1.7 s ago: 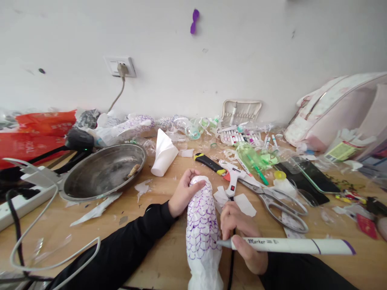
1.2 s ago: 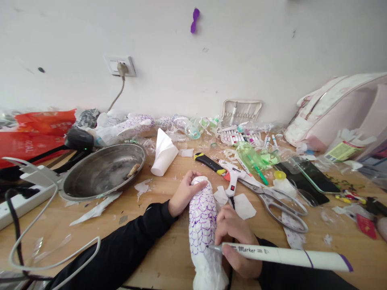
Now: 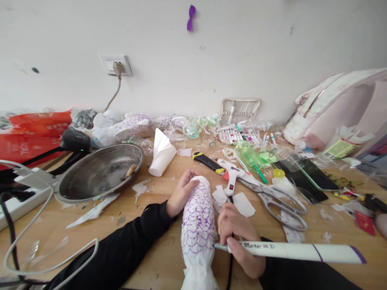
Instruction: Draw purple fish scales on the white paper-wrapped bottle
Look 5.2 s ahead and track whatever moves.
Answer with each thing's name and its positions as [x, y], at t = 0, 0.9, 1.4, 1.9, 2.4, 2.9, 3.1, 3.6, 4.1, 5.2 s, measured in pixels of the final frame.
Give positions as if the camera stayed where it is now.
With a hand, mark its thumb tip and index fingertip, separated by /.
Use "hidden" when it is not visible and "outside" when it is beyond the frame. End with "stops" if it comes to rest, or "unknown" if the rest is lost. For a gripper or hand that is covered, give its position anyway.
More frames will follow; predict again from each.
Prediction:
white paper-wrapped bottle with purple scales: [198, 230] [198, 231] [198, 230] [199, 231] [189, 231] [203, 231] stops
white marker with purple ends: [289, 251] [285, 258] [285, 254] [286, 245] [287, 249] [289, 258] [290, 267] [295, 261] [297, 251] [286, 281]
right hand: [225, 236]/[226, 248] [218, 245]/[219, 257] [221, 248]/[221, 257] [224, 238]/[225, 249] [228, 237]/[225, 248] [226, 244]/[224, 252] [223, 248]/[221, 256] [227, 244]/[226, 257] [232, 233]/[230, 246] [224, 254]/[226, 266]

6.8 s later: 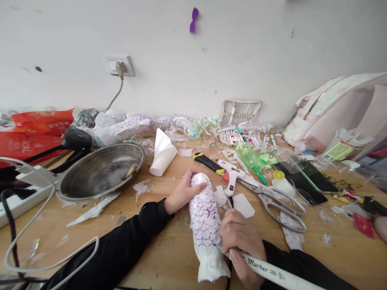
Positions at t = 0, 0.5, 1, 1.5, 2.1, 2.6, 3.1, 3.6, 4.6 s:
white paper-wrapped bottle with purple scales: [206, 226] [206, 225] [205, 226] [205, 226] [197, 229] [196, 228] [196, 229] [202, 230] [197, 229]
white marker with purple ends: [279, 276] [281, 274] [293, 270] [303, 256] [289, 274] [285, 277] [291, 265] [294, 264] [276, 277]
right hand: [232, 249]/[226, 257] [234, 246]/[230, 256] [232, 236]/[233, 255] [236, 227]/[235, 244] [219, 248]/[218, 261] [217, 252]/[217, 263] [223, 237]/[221, 254] [228, 236]/[223, 250] [216, 249]/[214, 262]

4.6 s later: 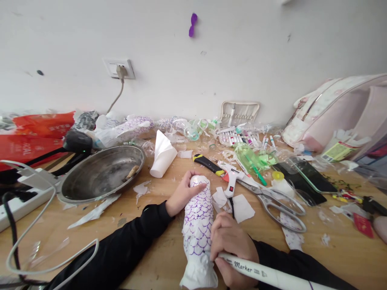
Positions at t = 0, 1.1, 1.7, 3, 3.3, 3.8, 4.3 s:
white marker with purple ends: [275, 276] [289, 261] [283, 274] [283, 273] [287, 270] [266, 272] [290, 271]
left hand: [207, 183]/[200, 177] [201, 178]/[196, 172] [204, 182]/[198, 175] [201, 177]/[198, 174] [202, 184]/[200, 176] stops
right hand: [216, 249]/[215, 262] [222, 235]/[219, 248] [217, 243]/[215, 257] [222, 243]/[219, 254] [225, 242]/[220, 254] [217, 246]/[213, 255] [221, 240]/[220, 257]

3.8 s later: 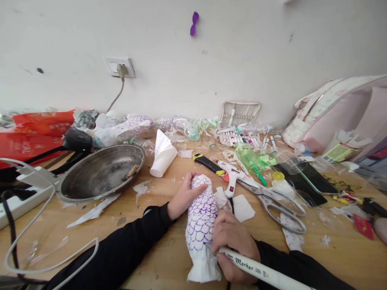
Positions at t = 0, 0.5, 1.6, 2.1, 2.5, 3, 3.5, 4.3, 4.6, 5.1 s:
white marker with purple ends: [267, 274] [292, 273] [276, 274] [261, 271] [277, 271] [290, 263] [281, 271] [293, 271] [296, 265] [294, 262]
right hand: [217, 247]/[213, 255] [222, 241]/[220, 258] [223, 245]/[217, 256] [216, 241]/[212, 250] [220, 235]/[218, 251] [230, 228]/[226, 245] [225, 242]/[219, 249] [223, 237]/[223, 251] [225, 229]/[224, 247] [226, 231]/[222, 247]

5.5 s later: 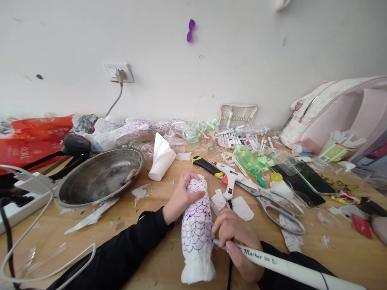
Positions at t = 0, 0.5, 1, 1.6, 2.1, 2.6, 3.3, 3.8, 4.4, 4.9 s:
white marker with purple ends: [289, 268] [277, 275] [284, 275] [292, 262] [284, 270] [266, 275] [282, 271] [292, 250] [265, 270] [263, 270]
left hand: [204, 192]/[199, 181] [204, 188]/[202, 182] [205, 191]/[202, 183] [205, 189]/[201, 182] [202, 191]/[196, 180] [206, 192]/[198, 175] [205, 192]/[197, 175] [203, 192]/[196, 181] [205, 191]/[203, 188] [201, 192]/[201, 188]
right hand: [226, 238]/[223, 251] [217, 244]/[214, 257] [218, 247]/[216, 262] [226, 232]/[223, 251] [230, 240]/[222, 254] [216, 247]/[215, 261] [223, 234]/[220, 255] [230, 225]/[223, 240] [223, 243]/[219, 257] [216, 246]/[212, 257]

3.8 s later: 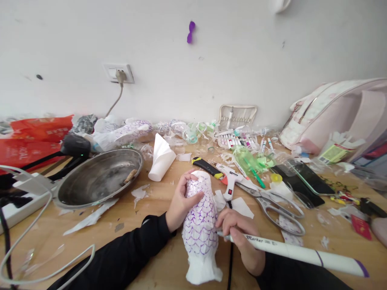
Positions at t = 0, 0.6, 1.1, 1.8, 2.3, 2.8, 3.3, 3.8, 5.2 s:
white paper-wrapped bottle with purple scales: [200, 226] [199, 225] [195, 224] [196, 224] [196, 225] [197, 225] [196, 226] [197, 225] [201, 206]
white marker with purple ends: [293, 251] [265, 272] [263, 271] [269, 272] [276, 270] [273, 271] [258, 278] [274, 276] [236, 244]
left hand: [203, 193]/[196, 182] [206, 192]/[203, 189] [201, 193]/[201, 189] [201, 193]/[200, 190] [203, 194]/[200, 191] [203, 197]/[197, 183] [206, 193]/[196, 179] [205, 193]/[196, 180] [191, 181]/[192, 169]
right hand: [230, 226]/[224, 241] [224, 245]/[220, 258] [217, 247]/[212, 258] [217, 245]/[214, 258] [220, 237]/[217, 255] [225, 241]/[219, 255] [214, 253]/[210, 261] [216, 247]/[215, 262] [213, 223]/[222, 210]

